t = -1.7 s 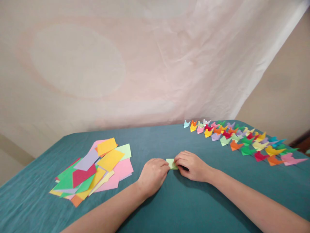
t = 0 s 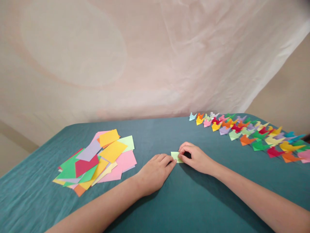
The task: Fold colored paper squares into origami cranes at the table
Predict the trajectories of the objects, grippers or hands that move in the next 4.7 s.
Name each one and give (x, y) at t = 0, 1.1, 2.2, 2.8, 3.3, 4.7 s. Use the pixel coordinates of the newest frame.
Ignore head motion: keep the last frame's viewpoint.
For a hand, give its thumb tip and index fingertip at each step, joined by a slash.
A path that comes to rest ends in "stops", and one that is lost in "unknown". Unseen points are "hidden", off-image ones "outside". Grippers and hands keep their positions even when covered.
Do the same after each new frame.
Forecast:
left hand: (168, 170)/(178, 164) (170, 171)/(177, 166) (170, 170)/(176, 165) (170, 171)/(177, 165) (170, 170)/(177, 165) (163, 165)/(176, 160)
right hand: (181, 156)/(181, 158) (181, 155)/(182, 158) (182, 155)/(180, 149) (188, 164)/(176, 161) stops

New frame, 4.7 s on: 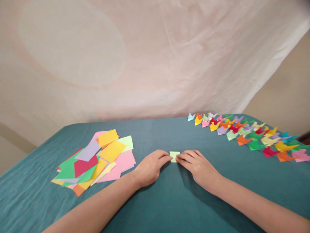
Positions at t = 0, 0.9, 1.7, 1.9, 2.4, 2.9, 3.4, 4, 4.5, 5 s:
left hand: (162, 165)/(174, 160) (168, 167)/(173, 166) (166, 166)/(175, 162) (166, 165)/(175, 162) (163, 167)/(175, 163) (170, 165)/(176, 154) (171, 165)/(176, 157) (167, 164)/(176, 162) (169, 159)/(174, 158) (175, 163)/(176, 165)
right hand: (185, 164)/(175, 162) (184, 164)/(176, 162) (185, 164)/(176, 162) (184, 165)/(175, 161) (186, 160)/(179, 157) (188, 162)/(179, 158) (182, 170)/(177, 162) (178, 170)/(176, 165) (179, 168)/(176, 164) (183, 165)/(179, 165)

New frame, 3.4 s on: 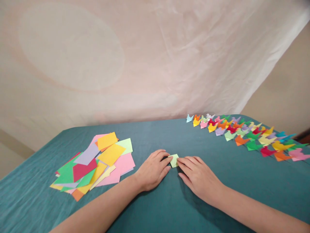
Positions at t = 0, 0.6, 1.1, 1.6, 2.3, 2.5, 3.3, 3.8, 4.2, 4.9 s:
left hand: (170, 168)/(175, 159) (166, 166)/(175, 164) (168, 161)/(174, 160) (174, 165)/(176, 167) (174, 168)/(177, 169) (174, 167)/(177, 169) (173, 165)/(175, 167) (173, 163)/(175, 166) (173, 163)/(175, 166) (181, 183)/(179, 164)
right hand: (182, 172)/(176, 164) (177, 172)/(176, 167) (178, 170)/(175, 166) (182, 167)/(178, 168) (184, 169)/(177, 169) (183, 169)/(178, 170) (181, 164)/(180, 165) (181, 164)/(180, 167) (178, 164)/(180, 166) (179, 163)/(181, 166)

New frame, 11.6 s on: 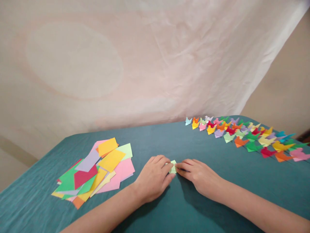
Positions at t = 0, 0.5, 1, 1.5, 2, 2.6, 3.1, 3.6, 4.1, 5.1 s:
light green folded origami paper: (172, 166) (173, 166) (173, 167) (172, 168) (176, 169) (178, 172) (179, 169) stops
left hand: (175, 176)/(175, 170) (182, 189)/(177, 168) (172, 175)/(171, 168) (173, 172)/(168, 165) (178, 177)/(174, 165) (173, 173)/(176, 175) (176, 172)/(176, 174) (174, 175)/(174, 178) (176, 177)/(175, 179) (175, 172)/(176, 175)
right hand: (184, 176)/(175, 173) (185, 176)/(176, 174) (185, 175)/(177, 173) (189, 174)/(179, 174) (184, 174)/(184, 172) (186, 174)/(185, 177) (185, 174)/(188, 179) (184, 176)/(183, 179) (184, 174)/(185, 176) (183, 173)/(184, 177)

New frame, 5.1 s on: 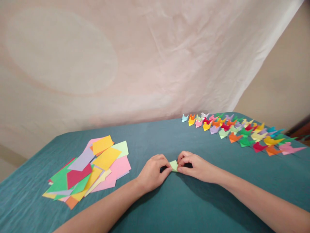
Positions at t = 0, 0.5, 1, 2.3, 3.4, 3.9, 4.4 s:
left hand: (171, 169)/(172, 172) (171, 168)/(172, 171) (171, 168)/(172, 171) (184, 199)/(177, 169) (180, 202)/(176, 169) stops
right hand: (179, 169)/(180, 173) (179, 170)/(181, 173) (180, 170)/(181, 172) (190, 169)/(179, 171) (190, 178)/(176, 172) stops

